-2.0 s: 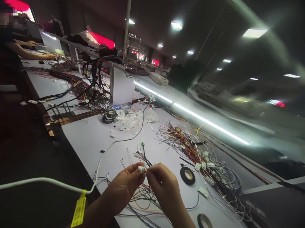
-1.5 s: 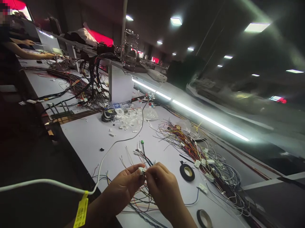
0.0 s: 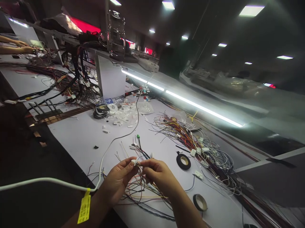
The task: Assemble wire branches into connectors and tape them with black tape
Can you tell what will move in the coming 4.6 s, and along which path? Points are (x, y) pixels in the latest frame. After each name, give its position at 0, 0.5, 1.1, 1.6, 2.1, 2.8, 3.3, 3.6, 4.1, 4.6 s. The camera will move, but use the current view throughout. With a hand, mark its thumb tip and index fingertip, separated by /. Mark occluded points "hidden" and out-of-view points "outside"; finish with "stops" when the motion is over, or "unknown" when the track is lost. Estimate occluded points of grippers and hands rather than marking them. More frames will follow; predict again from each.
multicolored wire harness: (138, 185) (140, 178) (136, 164) (143, 170) (139, 167) (134, 163) (136, 170) (139, 173) (143, 177) (146, 178)
white wire connector: (134, 162) (125, 151) (107, 125) (108, 125) (108, 126) (109, 123) (116, 132) (121, 136) (123, 140) (127, 142)
left hand: (135, 164)/(135, 158) (124, 151)/(127, 146) (109, 124)/(111, 122) (108, 124)/(110, 122) (107, 126)/(109, 122) (107, 124)/(108, 119) (114, 132)/(117, 128) (120, 138)/(120, 132) (123, 142)/(124, 135) (127, 144)/(128, 138)
right hand: (144, 170)/(138, 165) (147, 156)/(148, 142) (144, 174)/(141, 163) (125, 210)/(124, 214) (139, 145)/(136, 150) (115, 124)/(113, 125) (125, 135)/(125, 138) (131, 137)/(131, 142) (133, 144)/(133, 148) (135, 146)/(135, 150)

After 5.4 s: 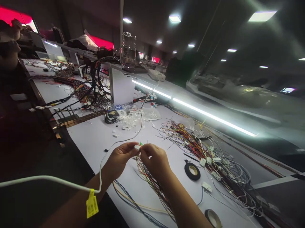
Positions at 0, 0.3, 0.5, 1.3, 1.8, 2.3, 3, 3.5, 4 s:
multicolored wire harness: (151, 179) (150, 179) (151, 179) (140, 167) (149, 171) (133, 167) (141, 177) (152, 179) (144, 176)
black tape roll: (193, 171) (193, 171) (193, 171) (193, 171) (193, 171) (193, 171) (193, 171) (190, 167) (135, 137)
white wire connector: (137, 147) (136, 145) (137, 143) (116, 124) (114, 128) (112, 126) (116, 132) (115, 126) (115, 130)
left hand: (137, 150)/(138, 144) (136, 149)/(137, 142) (138, 147)/(138, 141) (115, 124)/(117, 120) (114, 128)/(115, 124) (117, 128)/(118, 122) (121, 139)/(123, 136) (119, 133)/(121, 129) (120, 146)/(123, 132)
right hand: (144, 152)/(140, 152) (142, 150)/(139, 150) (142, 148)/(140, 148) (136, 148)/(132, 148) (165, 138)/(168, 137) (116, 131)/(114, 136) (123, 141)/(121, 147) (187, 171)/(187, 165) (143, 143)/(135, 141)

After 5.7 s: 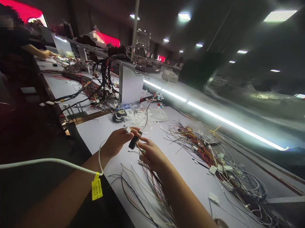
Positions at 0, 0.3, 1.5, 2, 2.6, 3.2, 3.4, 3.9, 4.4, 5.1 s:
multicolored wire harness: (155, 185) (143, 203) (161, 187) (165, 189) (163, 186) (164, 211) (167, 184) (165, 207) (173, 194) (174, 193)
black tape roll: hidden (132, 146) (142, 157) (146, 160) (166, 158) (151, 174) (170, 158) (158, 174) (164, 163) (175, 166)
white wire connector: (128, 130) (127, 124) (136, 124) (133, 120) (132, 127) (143, 116) (130, 123) (138, 118) (136, 125) (122, 131)
left hand: (134, 133)/(136, 133) (133, 128)/(134, 129) (145, 140)/(147, 140) (145, 136)/(146, 137) (148, 143)/(151, 147) (155, 146)/(155, 147) (151, 145)/(155, 148) (153, 144)/(155, 148) (159, 157)/(156, 164) (155, 161)/(156, 162)

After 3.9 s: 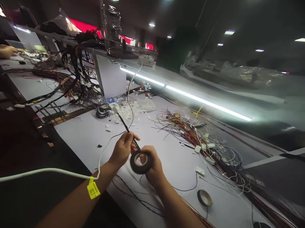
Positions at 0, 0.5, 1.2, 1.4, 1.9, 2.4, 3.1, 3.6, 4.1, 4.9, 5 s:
multicolored wire harness: (145, 190) (157, 177) (157, 176) (157, 178) (153, 177) (152, 179) (150, 175) (145, 171) (137, 159) (144, 150) (145, 150)
black tape roll: (141, 161) (148, 150) (161, 151) (164, 152) (171, 153) stops
white wire connector: (116, 110) (115, 118) (100, 126) (95, 132) (103, 134) (103, 134) (114, 123) (114, 132) hidden hidden hidden
left hand: (132, 134)/(137, 138) (142, 146)/(141, 153) (138, 150)/(140, 151) (135, 153)/(137, 154) (134, 159)/(134, 162) (135, 159)/(134, 162) (134, 160)/(135, 161) (131, 153)/(127, 160) (119, 131)/(123, 131) (119, 125)/(119, 124) (131, 127)/(131, 125)
right hand: (143, 156)/(142, 152) (146, 153)/(145, 143) (154, 161)/(147, 158) (162, 156)/(156, 151) (143, 146)/(140, 146) (142, 156)/(145, 157) (143, 147)/(143, 147) (144, 140)/(143, 141) (128, 131)/(125, 127) (140, 130)/(140, 129) (141, 130)/(141, 130)

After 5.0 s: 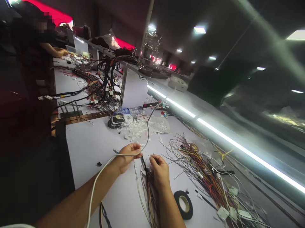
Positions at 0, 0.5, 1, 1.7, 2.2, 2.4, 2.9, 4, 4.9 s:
multicolored wire harness: (149, 189) (149, 192) (148, 195) (148, 197) stops
small white connector: (142, 149) (147, 156) stops
left hand: (140, 149)/(140, 147) (144, 155)/(145, 153) (146, 156)/(145, 153) (145, 155)/(145, 153) (147, 155)/(146, 152) (147, 156)/(146, 154) (147, 155)/(146, 154) (147, 155)/(146, 158) (146, 155)/(147, 155)

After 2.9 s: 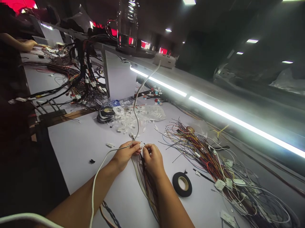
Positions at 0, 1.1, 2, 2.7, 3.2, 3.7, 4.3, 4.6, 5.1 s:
multicolored wire harness: (147, 187) (146, 186) (147, 185) (146, 186) (146, 187) (141, 178) (158, 180) (149, 194) (158, 195)
small white connector: (142, 148) (141, 149) (141, 147) (140, 148) (141, 150) hidden hidden hidden (126, 136)
left hand: (141, 145)/(140, 144) (141, 145)/(141, 148) (140, 145)/(141, 144) (141, 144)/(140, 146) (141, 145)/(140, 147) (138, 142)/(139, 141) (131, 138)/(132, 138) (135, 142)/(135, 140) (132, 140)/(132, 139)
right hand: (145, 149)/(144, 150) (144, 149)/(141, 148) (145, 151)/(143, 151) (144, 149)/(141, 149) (144, 150)/(143, 152) (139, 147)/(136, 141) (135, 152)/(134, 151) (137, 151)/(136, 149) (180, 193)/(179, 180)

